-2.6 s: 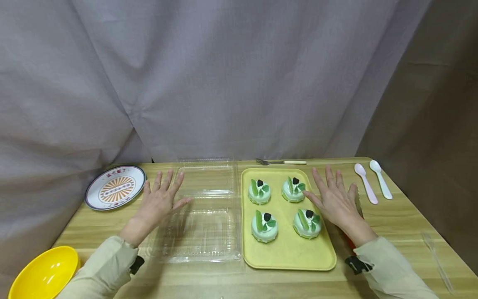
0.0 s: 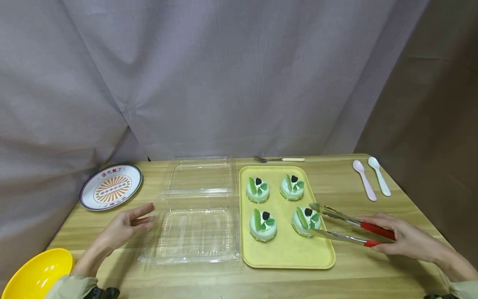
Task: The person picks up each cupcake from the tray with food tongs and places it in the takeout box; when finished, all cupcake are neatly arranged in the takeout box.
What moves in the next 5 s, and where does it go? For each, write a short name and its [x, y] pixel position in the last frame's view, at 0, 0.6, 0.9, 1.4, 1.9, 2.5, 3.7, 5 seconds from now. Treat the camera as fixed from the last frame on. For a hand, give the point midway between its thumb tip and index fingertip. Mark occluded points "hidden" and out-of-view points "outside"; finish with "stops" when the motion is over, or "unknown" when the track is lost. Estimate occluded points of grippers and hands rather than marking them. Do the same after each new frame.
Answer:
metal food tongs with red handles: [364, 233] [358, 232] [361, 233] [300, 224] [218, 240] [210, 238] [206, 242] [315, 227]
green cupcake with fruit topping: [306, 222] [306, 221] [309, 216] [250, 204] [173, 233] [170, 237] [168, 240] [167, 241]
right hand: [370, 232] [362, 233] [367, 232] [310, 225] [231, 238] [220, 235] [219, 240] [323, 230]

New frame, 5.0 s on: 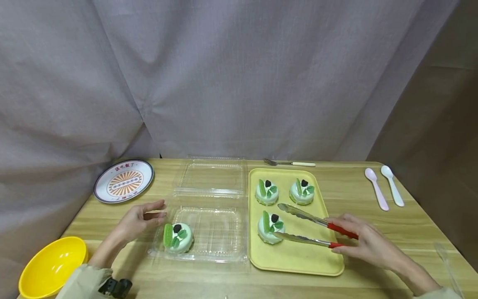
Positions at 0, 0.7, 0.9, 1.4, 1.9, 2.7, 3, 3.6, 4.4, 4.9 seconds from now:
metal food tongs with red handles: [325, 233] [317, 237] [316, 237] [303, 225] [310, 213] [237, 214] stops
green cupcake with fruit topping: [271, 228] [270, 227] [270, 227] [257, 209] [263, 197] [198, 209] [197, 212] stops
right hand: [333, 236] [325, 238] [325, 238] [313, 226] [317, 216] [249, 213] [246, 214] [243, 215] [249, 216] [248, 214]

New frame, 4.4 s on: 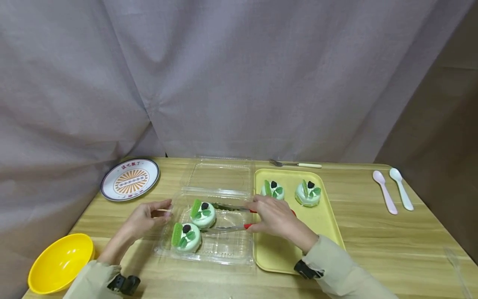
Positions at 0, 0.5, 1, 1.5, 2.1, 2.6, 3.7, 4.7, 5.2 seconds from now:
metal food tongs with red handles: [240, 218] [240, 216] [250, 220] [238, 237] [236, 240] [304, 203] [351, 205] [276, 229] [260, 233]
green cupcake with fruit topping: [308, 194] [308, 194] [308, 194] [308, 194] [308, 194] [308, 194] [308, 193] [228, 223] [215, 234]
right hand: [254, 217] [254, 215] [261, 220] [249, 237] [249, 240] [313, 207] [362, 205] [288, 230] [270, 234]

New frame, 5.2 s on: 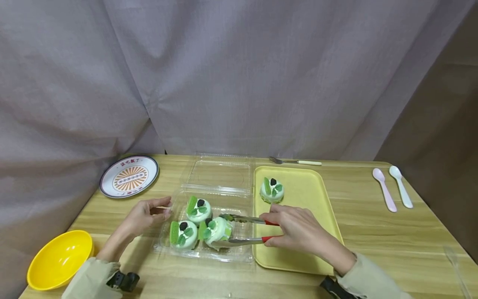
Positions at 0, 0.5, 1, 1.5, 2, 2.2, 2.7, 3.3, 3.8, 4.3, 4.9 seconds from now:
metal food tongs with red handles: [260, 230] [259, 234] [256, 236] [258, 236] [258, 235] [259, 234] [267, 231] [321, 192] [313, 195] stops
green cupcake with fruit topping: [215, 232] [221, 237] [220, 236] [222, 238] stops
right hand: [270, 231] [274, 238] [273, 243] [276, 242] [278, 241] [278, 239] [284, 236] [331, 192] [323, 196] stops

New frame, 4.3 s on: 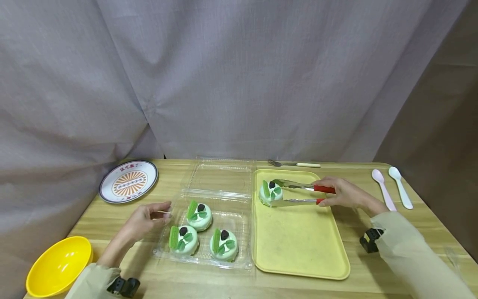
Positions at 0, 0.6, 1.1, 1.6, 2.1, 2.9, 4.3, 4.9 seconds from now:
metal food tongs with red handles: [312, 194] [310, 196] [312, 206] [277, 216] [273, 216] [264, 218] [267, 214] [267, 214]
green cupcake with fruit topping: [270, 194] [271, 193] [269, 191] [231, 206] [230, 212] [226, 215] stops
right hand: [322, 195] [320, 198] [319, 208] [287, 216] [282, 218] [277, 219] [285, 221] [285, 220]

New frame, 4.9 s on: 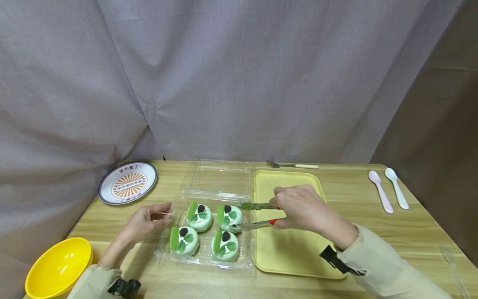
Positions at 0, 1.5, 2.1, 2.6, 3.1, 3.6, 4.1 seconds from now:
metal food tongs with red handles: [267, 214] [267, 216] [269, 214] [269, 215] [283, 215] [339, 207] [367, 225]
right hand: [285, 221] [284, 221] [288, 220] [288, 220] [293, 216] [346, 207] [374, 223]

